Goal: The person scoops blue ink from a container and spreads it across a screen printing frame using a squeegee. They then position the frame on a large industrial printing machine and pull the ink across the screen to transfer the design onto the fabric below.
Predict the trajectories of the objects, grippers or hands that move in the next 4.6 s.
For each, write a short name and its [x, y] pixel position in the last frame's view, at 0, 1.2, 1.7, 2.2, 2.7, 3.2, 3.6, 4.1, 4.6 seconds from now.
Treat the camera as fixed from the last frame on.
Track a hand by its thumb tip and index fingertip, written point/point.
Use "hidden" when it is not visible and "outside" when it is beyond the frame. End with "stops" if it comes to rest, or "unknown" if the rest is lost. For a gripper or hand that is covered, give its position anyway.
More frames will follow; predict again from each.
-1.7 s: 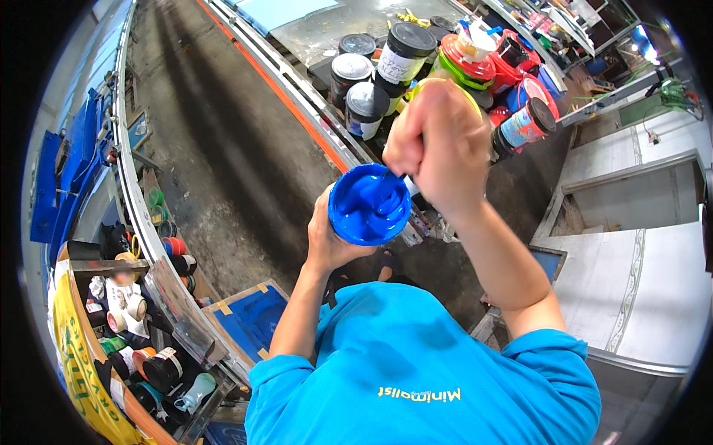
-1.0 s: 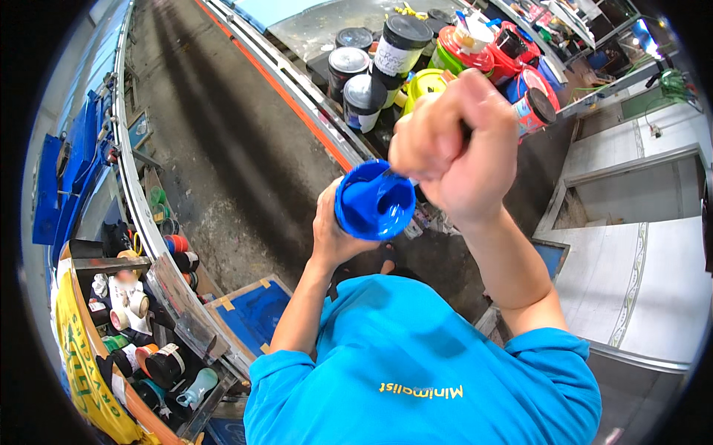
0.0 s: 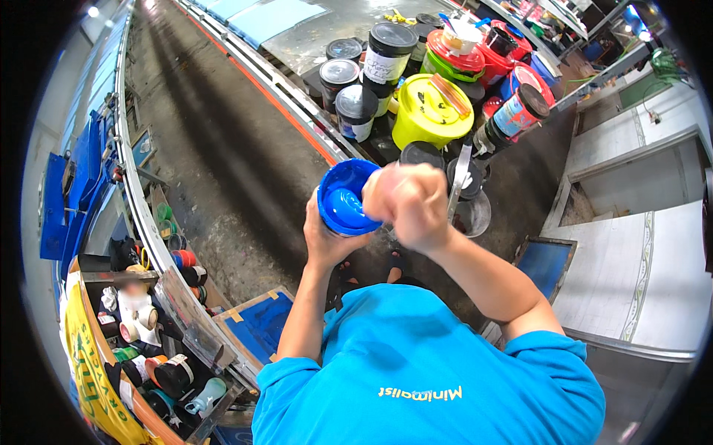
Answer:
blue ink container: [348, 198] [335, 187] [355, 210] [348, 222] [333, 195] [356, 208] [340, 208] [362, 280] [402, 383]
black-handled ink spatula: hidden hidden [411, 190] [403, 187] [394, 183] [386, 179] [384, 245] [382, 318] [444, 444]
left hand: [375, 230]/[328, 186] [367, 228]/[326, 186] [373, 240]/[334, 189] [372, 242]/[334, 191] [364, 232]/[318, 191] [373, 236]/[330, 189] [366, 240]/[310, 199] [395, 297]/[324, 290] [430, 372]/[382, 405]
right hand: [393, 158]/[402, 207] [383, 183]/[388, 213] [435, 119]/[432, 177] [405, 139]/[408, 194] [388, 177]/[389, 207] [434, 121]/[426, 176] [373, 183]/[375, 213] [452, 211]/[444, 274] outside/[458, 425]

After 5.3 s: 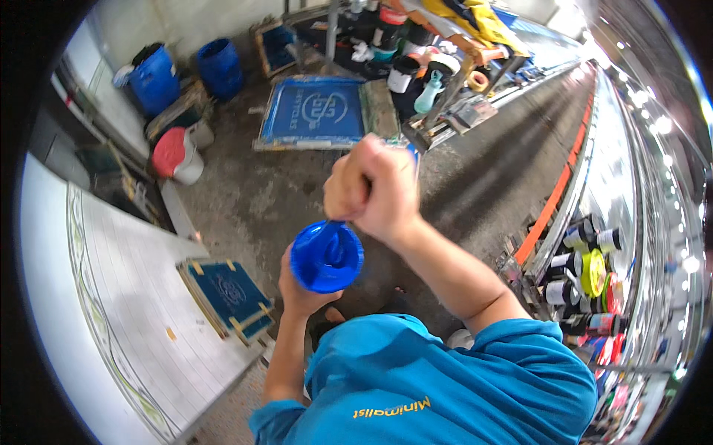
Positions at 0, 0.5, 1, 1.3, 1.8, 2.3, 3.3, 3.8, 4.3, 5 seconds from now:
blue ink container: [326, 257] [245, 224] [189, 174] [189, 141] [198, 110] [210, 81] [234, 54] [232, 58] [247, 48] [239, 53]
black-handled ink spatula: [333, 228] hidden hidden hidden [166, 56] hidden hidden [220, 8] hidden hidden
left hand: [342, 281]/[302, 243] [272, 246]/[224, 213] [211, 179]/[184, 164] [206, 156]/[191, 133] [193, 129]/[197, 98] [208, 101]/[209, 75] [223, 72]/[234, 45] [219, 72]/[240, 45] [231, 65]/[251, 41] [227, 69]/[246, 41]
right hand: [371, 145]/[369, 209] [193, 145]/[218, 188] [158, 74]/[174, 101] [174, 54]/[180, 77] [183, 30]/[179, 47] [192, 20]/[191, 42] [216, 3]/[210, 19] outside/[223, 7] outside/[218, 12] outside/[214, 6]

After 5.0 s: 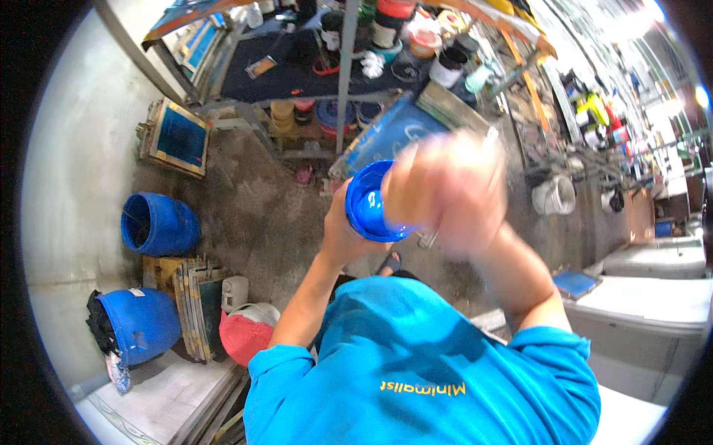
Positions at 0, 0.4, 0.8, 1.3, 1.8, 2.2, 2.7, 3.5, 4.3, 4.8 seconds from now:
blue ink container: [373, 202] [394, 209] [381, 191] [397, 205] [381, 185] [363, 189] [377, 191] [388, 184] [323, 164] [344, 176]
black-handled ink spatula: hidden [421, 174] [417, 178] [422, 169] [421, 167] [421, 166] [431, 177] [447, 190] [398, 184] [431, 203]
left hand: [393, 236]/[352, 178] [396, 247]/[369, 183] [396, 228]/[353, 171] [399, 239]/[369, 179] [393, 223]/[357, 168] [364, 221]/[332, 169] [376, 224]/[348, 169] [402, 211]/[368, 168] [346, 190]/[310, 160] [356, 202]/[322, 166]
right hand: [444, 150]/[445, 207] [491, 95]/[480, 164] [500, 121]/[468, 186] [525, 87]/[486, 171] [439, 165]/[433, 206] [459, 156]/[452, 142] [480, 184]/[487, 174] [492, 204]/[491, 216] [423, 206]/[425, 205] [460, 221]/[460, 218]

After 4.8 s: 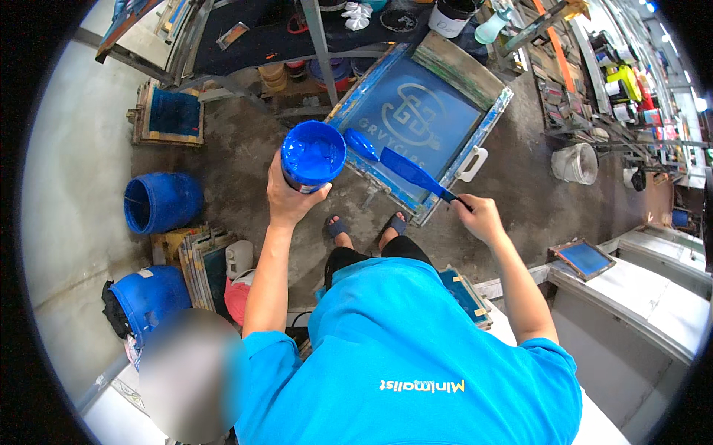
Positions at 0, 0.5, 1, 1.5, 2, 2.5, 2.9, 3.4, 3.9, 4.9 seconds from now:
blue ink container: [312, 157] [378, 156] [389, 157] [375, 141] [302, 135] [333, 148] [376, 153] [389, 156] [378, 151] [336, 147]
black-handled ink spatula: [423, 179] [457, 162] [447, 172] [450, 153] [410, 168] [438, 181] [457, 164] [438, 175] [444, 162] [444, 184]
left hand: [327, 186]/[285, 148] [372, 185]/[351, 135] [385, 184]/[365, 134] [389, 173]/[351, 127] [329, 162]/[283, 129] [346, 178]/[306, 137] [373, 182]/[352, 131] [380, 181]/[360, 131] [391, 183]/[351, 135] [346, 177]/[306, 137]
right hand: [456, 203]/[458, 199] [511, 183]/[514, 185] [488, 182]/[500, 199] [502, 188]/[503, 201] [443, 198]/[445, 193] [471, 207]/[472, 203] [508, 187]/[510, 188] [477, 181]/[491, 197] [495, 195]/[493, 208] [477, 213]/[478, 210]

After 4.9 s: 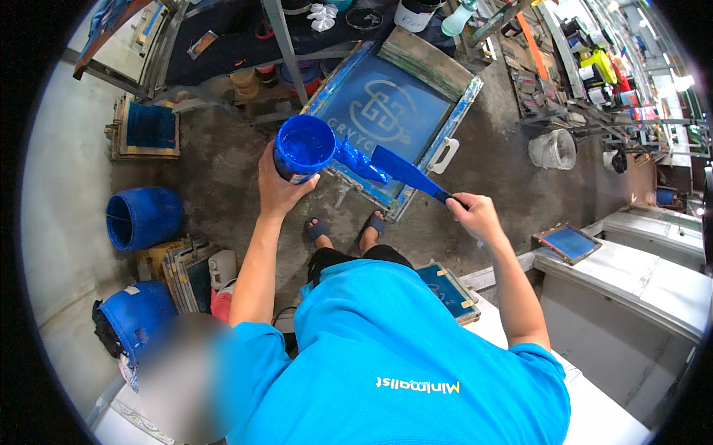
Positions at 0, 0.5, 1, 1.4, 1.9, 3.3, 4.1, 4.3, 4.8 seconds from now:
blue ink container: [304, 148] [354, 154] [348, 167] [328, 167] [306, 149] [271, 167] [345, 156] [368, 151] [473, 161]
black-handled ink spatula: [416, 177] [410, 159] [387, 181] [388, 188] [396, 155] [415, 194] [469, 180] [479, 160] [494, 159]
left hand: [315, 177]/[274, 140] [357, 181]/[336, 128] [355, 187]/[334, 136] [347, 187]/[311, 143] [339, 172]/[300, 132] [297, 189]/[256, 164] [343, 183]/[308, 143] [364, 177]/[341, 129] [463, 187]/[448, 136]
right hand: [450, 203]/[452, 200] [477, 167]/[487, 162] [453, 175]/[468, 174] [463, 184]/[471, 196] [473, 180]/[470, 191] [439, 215]/[441, 217] [492, 197]/[492, 199] [530, 177]/[532, 184] [513, 159]/[521, 162]

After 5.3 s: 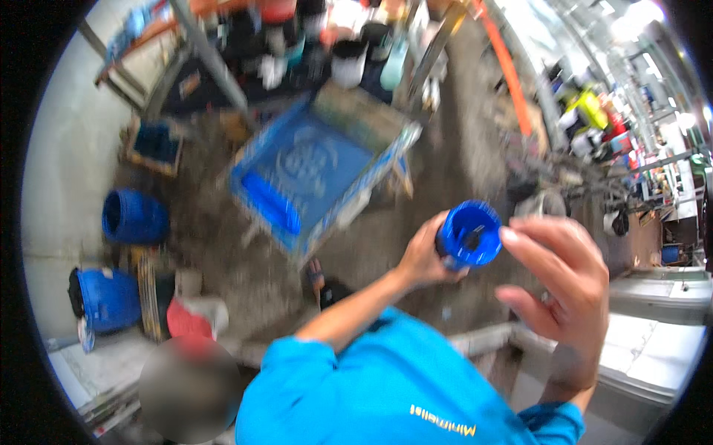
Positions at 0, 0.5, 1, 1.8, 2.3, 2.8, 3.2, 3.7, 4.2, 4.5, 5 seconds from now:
blue ink container: [469, 235] [524, 127] [579, 95] [611, 99] [604, 99] stops
black-handled ink spatula: [474, 238] [563, 113] [598, 69] [622, 91] [612, 83] [614, 83] [614, 83] [614, 83] [614, 83] hidden hidden
wooden squeegee: [359, 116] [359, 116] [359, 116] [359, 116] [359, 116] [359, 116] [359, 116] [359, 116] [334, 109] [305, 141] [299, 168]
left hand: [463, 268]/[451, 213] [505, 165]/[492, 124] [567, 120]/[559, 92] [603, 111]/[599, 95] [600, 120]/[587, 89] [558, 127]/[553, 125] [453, 233]/[450, 249] [413, 327]/[428, 329] [391, 362]/[390, 367] [316, 357]/[313, 359] [253, 369]/[256, 370]
right hand: [509, 296]/[521, 250] [536, 253]/[527, 252] [488, 305]/[484, 309] [558, 240]/[555, 240] [547, 242]/[545, 245] [547, 213]/[545, 215] [498, 170]/[496, 173] [379, 121]/[381, 107] [363, 127]/[368, 117] [325, 166]/[331, 159] [316, 195]/[330, 189]

